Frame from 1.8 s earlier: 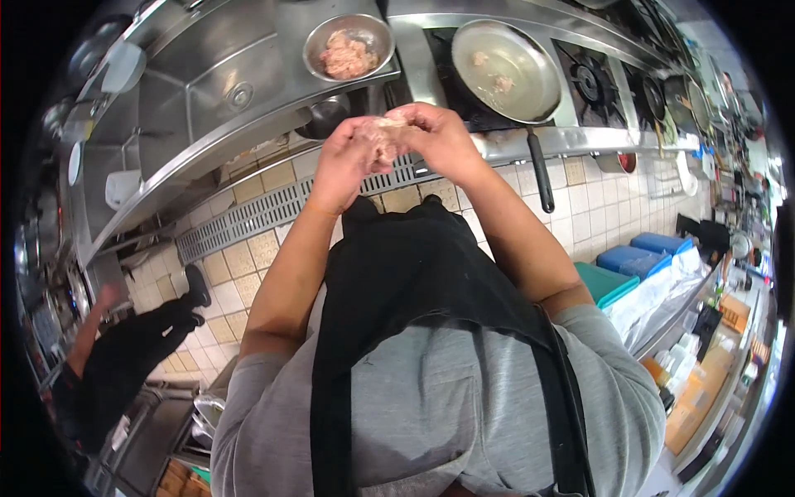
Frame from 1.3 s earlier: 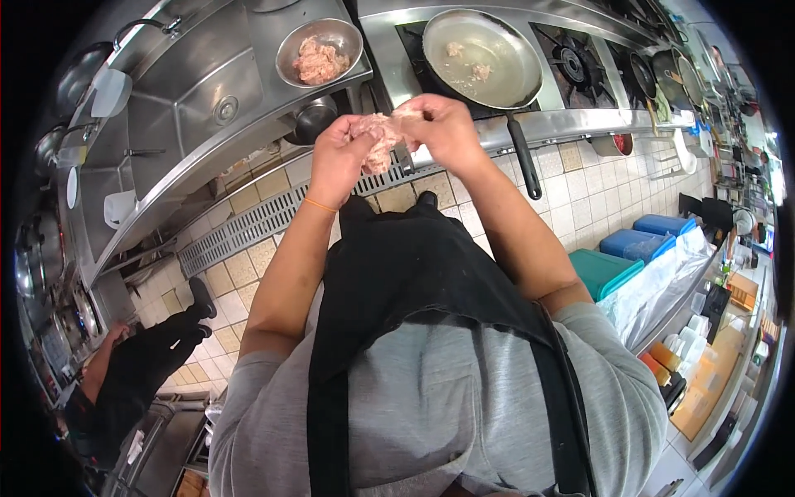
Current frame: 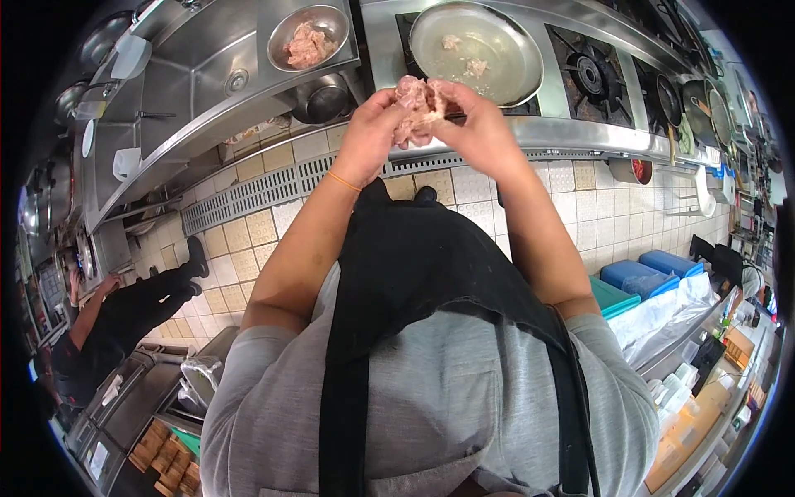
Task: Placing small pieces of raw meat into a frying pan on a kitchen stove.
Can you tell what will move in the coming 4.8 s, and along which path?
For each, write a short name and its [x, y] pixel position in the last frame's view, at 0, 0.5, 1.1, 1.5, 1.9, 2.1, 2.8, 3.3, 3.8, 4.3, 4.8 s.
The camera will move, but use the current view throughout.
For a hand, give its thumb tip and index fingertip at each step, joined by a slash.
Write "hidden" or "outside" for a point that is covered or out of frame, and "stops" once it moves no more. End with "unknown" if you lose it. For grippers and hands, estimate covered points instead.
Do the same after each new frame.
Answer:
raw meat chunk: [415, 109] [401, 92] [406, 125] [396, 147] [397, 113] [405, 113] [394, 130] [395, 129] [397, 118] [396, 114] [402, 124]
left hand: [411, 102]/[415, 96] [417, 101]/[410, 93] [412, 117]/[416, 114] [405, 129]/[408, 128] [403, 100]/[403, 92] [406, 106]/[405, 103] [394, 104]/[402, 110] [406, 120]/[404, 117] [389, 122]/[390, 121] [407, 118]/[404, 109] [409, 114]/[409, 106]
right hand: [429, 123]/[432, 87] [412, 121]/[427, 67] [415, 103]/[414, 92] [444, 62]/[433, 56] [417, 98]/[416, 89] [422, 109]/[420, 92] [405, 111]/[420, 97] [411, 116]/[408, 104] [426, 97]/[421, 92] [417, 106]/[413, 101] [418, 108]/[418, 103]

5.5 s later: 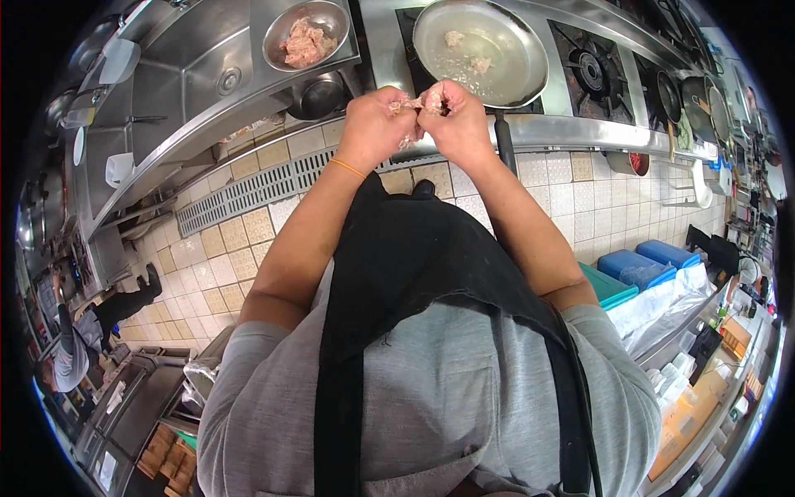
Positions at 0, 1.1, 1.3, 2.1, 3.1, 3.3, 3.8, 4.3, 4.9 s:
raw meat chunk: [412, 112] [406, 112] [395, 113] [345, 128] [413, 136] [417, 137] [422, 133] [416, 133] [367, 113]
small raw meat piece: hidden hidden [435, 89] [528, 70] [481, 60] stops
left hand: [410, 115]/[407, 110] [409, 91]/[409, 78] [396, 87]/[398, 77] [329, 109]/[336, 98] [418, 133]/[421, 121] [422, 139]/[421, 130] [428, 134]/[424, 128] [416, 137]/[411, 123] [376, 119]/[358, 77]
right hand: [420, 112]/[428, 111] [423, 92]/[417, 86] [439, 83]/[429, 78] [537, 67]/[527, 56] [424, 144]/[418, 126] [431, 144]/[426, 126] [440, 137]/[440, 132] [447, 131]/[444, 126] [376, 113]/[381, 99]

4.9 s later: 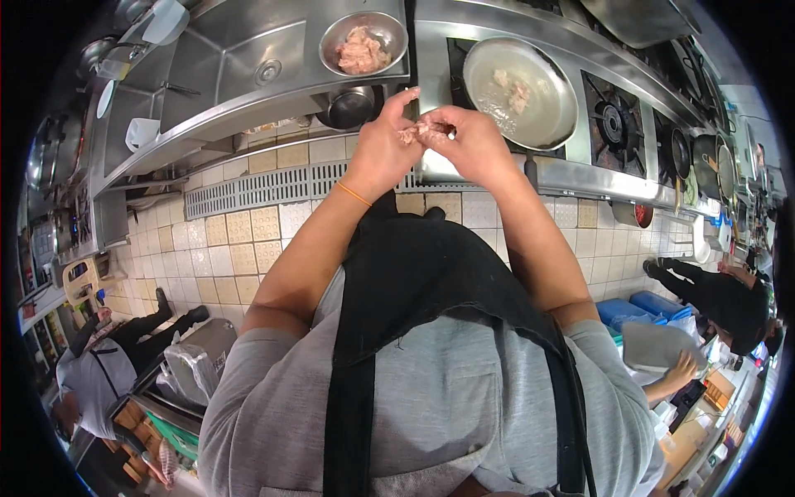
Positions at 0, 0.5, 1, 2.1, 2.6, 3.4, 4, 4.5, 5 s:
raw meat chunk: [416, 132] [357, 95] [358, 89] [356, 94] [355, 86] [342, 62] [338, 69] [321, 69] [354, 74]
small raw meat piece: hidden hidden hidden hidden hidden hidden hidden [381, 60] [377, 77]
left hand: [423, 139]/[414, 96] [352, 93]/[357, 82] [356, 95]/[362, 80] [346, 100]/[352, 103] [339, 92]/[341, 99] [351, 70]/[351, 63] [338, 64]/[350, 58] [322, 71]/[330, 47] [361, 85]/[362, 63]
right hand: [425, 133]/[430, 121] [374, 90]/[371, 80] [369, 105]/[371, 94] [372, 99]/[374, 90] [378, 85]/[377, 78] [359, 76]/[360, 66] [336, 81]/[348, 65] [373, 57]/[374, 57] [372, 74]/[372, 73]

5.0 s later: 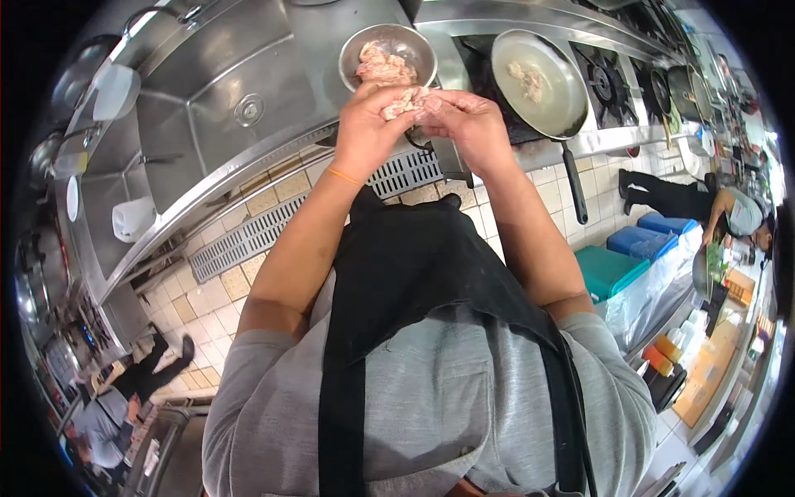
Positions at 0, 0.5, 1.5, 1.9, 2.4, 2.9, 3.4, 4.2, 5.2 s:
raw meat chunk: [405, 103] [402, 107] [483, 145] [468, 141] [457, 134] [475, 128] [470, 114] [382, 64] [442, 52]
small raw meat piece: [432, 104] [532, 100] hidden hidden hidden hidden hidden hidden hidden
left hand: [416, 115]/[411, 90] [417, 110]/[417, 101] [486, 154]/[481, 138] [462, 135]/[465, 130] [444, 131]/[448, 118] [464, 135]/[467, 125] [459, 120]/[466, 115] [374, 79]/[372, 49] [458, 63]/[437, 27]
right hand: [430, 103]/[422, 98] [542, 105]/[532, 98] [499, 155]/[493, 142] [476, 151]/[478, 126] [471, 133]/[466, 125] [481, 128]/[477, 122] [486, 111]/[481, 103] [393, 84]/[396, 83] [471, 24]/[430, 40]

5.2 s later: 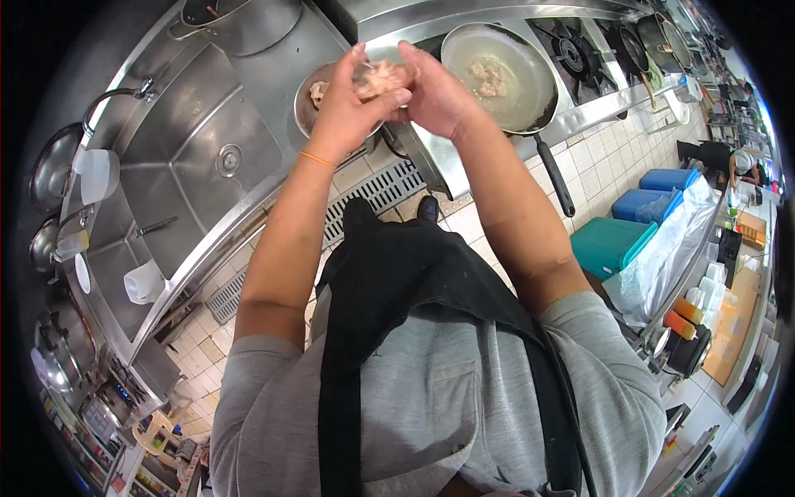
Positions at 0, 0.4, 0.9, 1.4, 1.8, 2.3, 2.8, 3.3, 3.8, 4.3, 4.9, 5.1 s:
raw meat chunk: [383, 80] [394, 130] [414, 153] [467, 190] [478, 191] [460, 183] [459, 174] [458, 163] [465, 168] [466, 151] [469, 157] [467, 162]
left hand: [401, 89]/[374, 53] [400, 128]/[396, 118] [423, 152]/[418, 137] [466, 176]/[465, 176] [474, 186]/[473, 183] [463, 184]/[462, 175] [470, 178]/[464, 155] [471, 174]/[460, 148] [468, 178]/[470, 162] [475, 174]/[465, 156] [467, 165]/[462, 152] [474, 168]/[471, 152]
right hand: [403, 43]/[369, 69] [385, 112]/[394, 141] [440, 164]/[429, 179] [475, 200]/[473, 181] [485, 196]/[485, 185] [510, 164]/[497, 149] [485, 154]/[463, 166] [488, 158]/[466, 150] [483, 162]/[476, 157] [496, 150]/[475, 140] [485, 153]/[477, 146] [471, 163]/[465, 155]

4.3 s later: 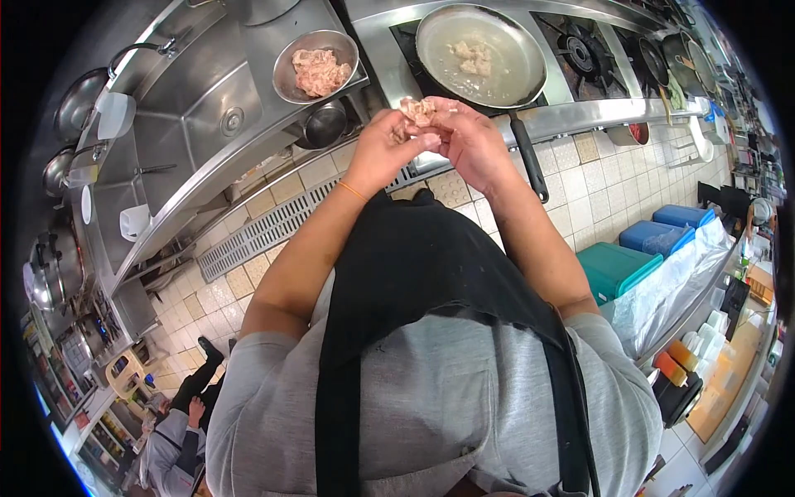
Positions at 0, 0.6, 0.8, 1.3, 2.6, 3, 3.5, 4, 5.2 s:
raw meat chunk: [417, 112] [419, 118] [420, 124] [423, 118] [416, 119] [377, 128] [362, 133] [396, 105] [408, 112]
small raw meat piece: hidden hidden hidden hidden [439, 113] [495, 78] [488, 66] [496, 55] [496, 55]
left hand: [428, 138]/[422, 121] [416, 126]/[413, 113] [425, 130]/[424, 114] [420, 131]/[420, 106] [415, 125]/[418, 116] [383, 122]/[389, 115] [361, 119]/[368, 113] [390, 103]/[398, 89] [411, 118]/[403, 99]
right hand: [444, 109]/[427, 101] [436, 114]/[431, 109] [422, 126]/[421, 119] [441, 109]/[426, 106] [440, 113]/[434, 104] [504, 84]/[493, 76] [494, 77]/[495, 64] [403, 115]/[406, 106] [428, 96]/[415, 97]

